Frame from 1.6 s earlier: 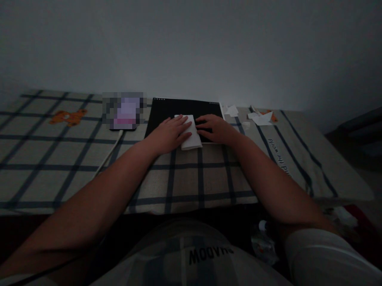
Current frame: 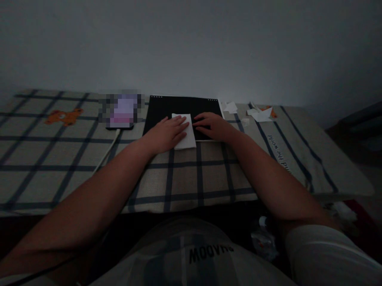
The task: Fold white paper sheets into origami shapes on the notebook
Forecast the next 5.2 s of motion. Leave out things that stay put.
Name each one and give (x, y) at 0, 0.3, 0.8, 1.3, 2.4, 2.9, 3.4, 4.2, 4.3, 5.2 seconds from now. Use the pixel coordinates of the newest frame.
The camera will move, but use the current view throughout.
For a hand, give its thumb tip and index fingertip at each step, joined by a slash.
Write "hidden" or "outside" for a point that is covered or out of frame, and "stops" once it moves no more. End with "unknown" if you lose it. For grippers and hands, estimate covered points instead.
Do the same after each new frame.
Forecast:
left hand: (184, 134)/(189, 124) (184, 133)/(189, 124) (185, 133)/(190, 124) (184, 134)/(189, 124) (175, 124)/(178, 122) (173, 120)/(176, 118) (173, 126)/(176, 119) (176, 128)/(180, 127) (176, 127)/(180, 127) (178, 125)/(182, 123)

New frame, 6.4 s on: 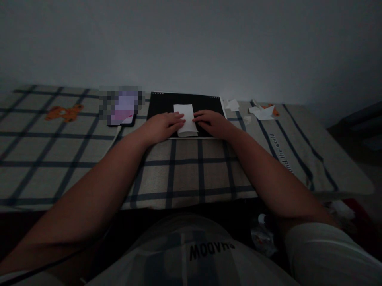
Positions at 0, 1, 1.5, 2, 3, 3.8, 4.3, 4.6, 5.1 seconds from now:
left hand: (182, 125)/(186, 123) (183, 126)/(187, 121) (182, 124)/(186, 120) (177, 118)/(181, 118) (177, 122)/(180, 119) (181, 132)/(179, 119) (184, 136)/(181, 119) (184, 136)/(181, 120) (184, 131)/(185, 122)
right hand: (199, 123)/(189, 122) (195, 126)/(191, 122) (193, 129)/(190, 123) (193, 129)/(190, 123) (195, 127)/(191, 123) (196, 126)/(191, 123) (198, 128)/(191, 125) (199, 127)/(197, 129) (195, 131)/(189, 126)

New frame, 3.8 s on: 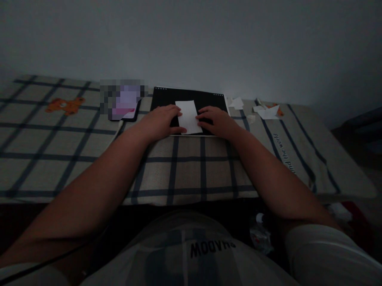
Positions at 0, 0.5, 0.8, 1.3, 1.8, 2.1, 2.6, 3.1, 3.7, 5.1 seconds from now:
left hand: (184, 129)/(182, 116) (186, 133)/(183, 115) (186, 133)/(184, 116) (187, 127)/(187, 119) (185, 127)/(186, 116) (185, 127)/(187, 122) (186, 130)/(189, 127) (186, 131)/(186, 114) (186, 132)/(187, 118) (186, 128)/(186, 113)
right hand: (198, 124)/(193, 120) (201, 126)/(194, 122) (202, 124)/(200, 126) (198, 129)/(192, 123) (198, 129)/(192, 124) (200, 126)/(191, 123) (201, 124)/(191, 122) (199, 127)/(192, 125) (198, 128)/(192, 125) (197, 132)/(193, 126)

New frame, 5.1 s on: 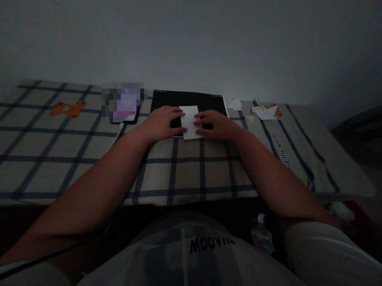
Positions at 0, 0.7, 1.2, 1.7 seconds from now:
left hand: (185, 129)/(185, 115) (186, 130)/(184, 111) (185, 129)/(186, 115) (190, 134)/(192, 123)

